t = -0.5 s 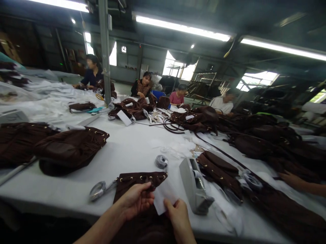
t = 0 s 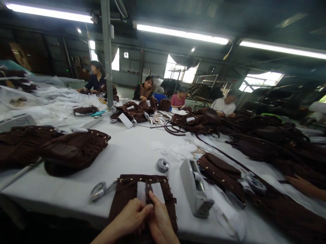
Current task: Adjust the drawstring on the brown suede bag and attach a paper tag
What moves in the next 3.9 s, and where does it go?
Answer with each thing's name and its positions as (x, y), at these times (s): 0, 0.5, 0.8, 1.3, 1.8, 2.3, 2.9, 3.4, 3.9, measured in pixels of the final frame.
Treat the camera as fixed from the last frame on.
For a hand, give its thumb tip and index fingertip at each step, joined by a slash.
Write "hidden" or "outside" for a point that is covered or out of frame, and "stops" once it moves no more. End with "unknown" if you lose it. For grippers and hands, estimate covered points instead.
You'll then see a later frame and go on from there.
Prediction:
white tissue paper piece: (151, 192) (150, 194) (150, 195) (146, 194) (145, 192) (143, 196) (138, 195) (140, 193) (139, 197)
left hand: (151, 198)/(145, 216) (149, 184)/(150, 197) (151, 186)/(152, 195) (151, 186)/(150, 190) (149, 187)/(149, 193) (146, 187)/(146, 195) (138, 182)/(140, 189) (140, 185)/(143, 193) (139, 190)/(142, 197)
right hand: (150, 190)/(149, 191) (152, 191)/(147, 192) (153, 194)/(150, 196) (152, 195)/(151, 188) (147, 201)/(144, 190) (149, 198)/(145, 196) (139, 185)/(138, 190) (142, 183)/(144, 191) (140, 187)/(141, 193)

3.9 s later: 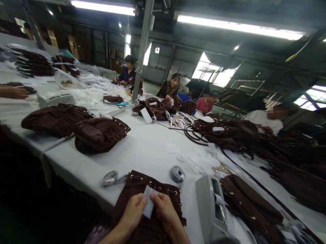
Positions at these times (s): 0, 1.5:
white tissue paper piece: (149, 201) (150, 209)
left hand: (150, 194)/(150, 202) (149, 211)/(155, 200)
right hand: (151, 191)/(151, 198) (151, 195)/(156, 206)

